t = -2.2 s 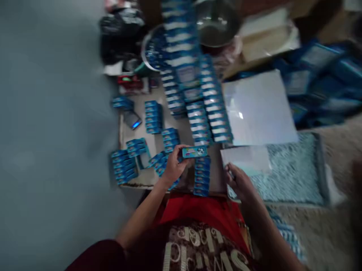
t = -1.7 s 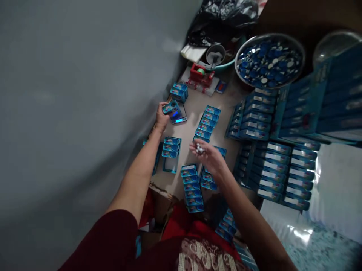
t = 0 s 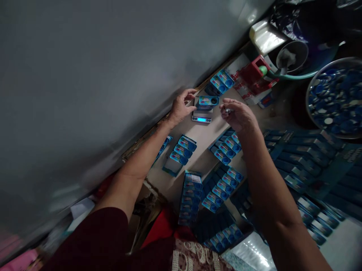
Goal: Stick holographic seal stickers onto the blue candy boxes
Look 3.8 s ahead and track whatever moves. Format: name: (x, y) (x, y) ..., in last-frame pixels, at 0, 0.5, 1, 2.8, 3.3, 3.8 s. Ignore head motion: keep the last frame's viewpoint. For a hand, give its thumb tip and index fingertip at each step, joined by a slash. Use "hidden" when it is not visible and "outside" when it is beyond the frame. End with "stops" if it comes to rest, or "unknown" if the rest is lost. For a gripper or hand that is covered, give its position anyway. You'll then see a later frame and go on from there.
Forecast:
single blue candy box: (208, 102) (205, 101) (208, 102) hidden (249, 268) (228, 255)
left hand: (197, 108)/(196, 94) (206, 108)/(203, 92) (191, 108)/(192, 100) unknown
right hand: (221, 102)/(225, 101) (213, 90)/(213, 97) (208, 117)/(205, 116) (226, 254)/(219, 261) unknown

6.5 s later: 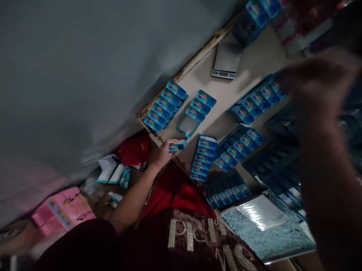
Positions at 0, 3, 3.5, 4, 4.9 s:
small bunch of blue candy boxes: (257, 19) (257, 19) (257, 19) (257, 19) (191, 131)
holographic sticker sheet: (262, 213) (255, 246) (236, 207) (231, 202) (231, 202)
left hand: (176, 147)/(176, 142) (275, 229)/(271, 225) (249, 185)/(251, 182) (176, 125)/(182, 127) (177, 149)/(183, 141)

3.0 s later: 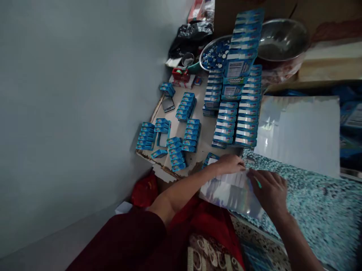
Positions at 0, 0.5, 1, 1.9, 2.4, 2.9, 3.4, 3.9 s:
single blue candy box: (159, 154) (159, 154) (159, 154) (159, 154) (159, 154) (160, 152) (162, 146) (161, 145)
small bunch of blue candy boxes: (167, 90) (167, 90) (167, 90) (154, 135) (160, 137) (162, 132) stops
holographic sticker sheet: (229, 190) (203, 167) (197, 162) stops
left hand: (244, 169)/(243, 171) (207, 149)/(209, 148) (147, 137)/(151, 137) (161, 158)/(163, 151) (161, 155)/(164, 153) (153, 154)/(159, 149) (156, 149)/(161, 145) (157, 150)/(160, 146)

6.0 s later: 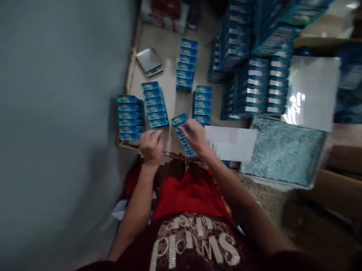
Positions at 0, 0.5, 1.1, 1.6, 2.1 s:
single blue candy box: (159, 123) (159, 123) (149, 112) (145, 92) (142, 91)
small bunch of blue candy boxes: (156, 109) (156, 109) (159, 103) (160, 91) (158, 94)
blue display tray of candy boxes: (154, 105) (158, 103) (161, 101) (163, 91) (161, 95)

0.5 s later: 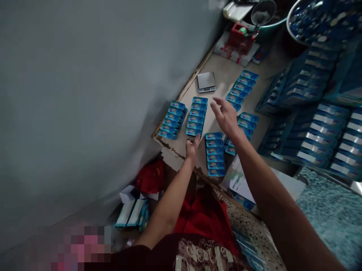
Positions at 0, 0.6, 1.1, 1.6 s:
single blue candy box: (193, 132) (188, 120) (192, 104) (191, 103)
small bunch of blue candy boxes: (196, 120) (200, 116) (205, 107) (202, 109)
blue display tray of candy boxes: (200, 115) (203, 115) (208, 107) (205, 110)

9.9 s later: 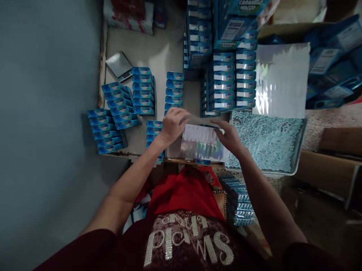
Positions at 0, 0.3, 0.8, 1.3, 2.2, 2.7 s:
holographic sticker sheet: (203, 140) (207, 143) (201, 148) (196, 150) (197, 153) (202, 148)
left hand: (190, 122)/(191, 120) (209, 133)/(208, 123) (204, 129)/(203, 132) (200, 129)/(199, 134) (200, 134)/(200, 137) (201, 133)/(200, 133)
right hand: (216, 129)/(213, 120) (230, 135)/(232, 127) (215, 127)/(213, 121) (207, 137)/(201, 130) (209, 143)/(202, 140) (218, 150)/(219, 150)

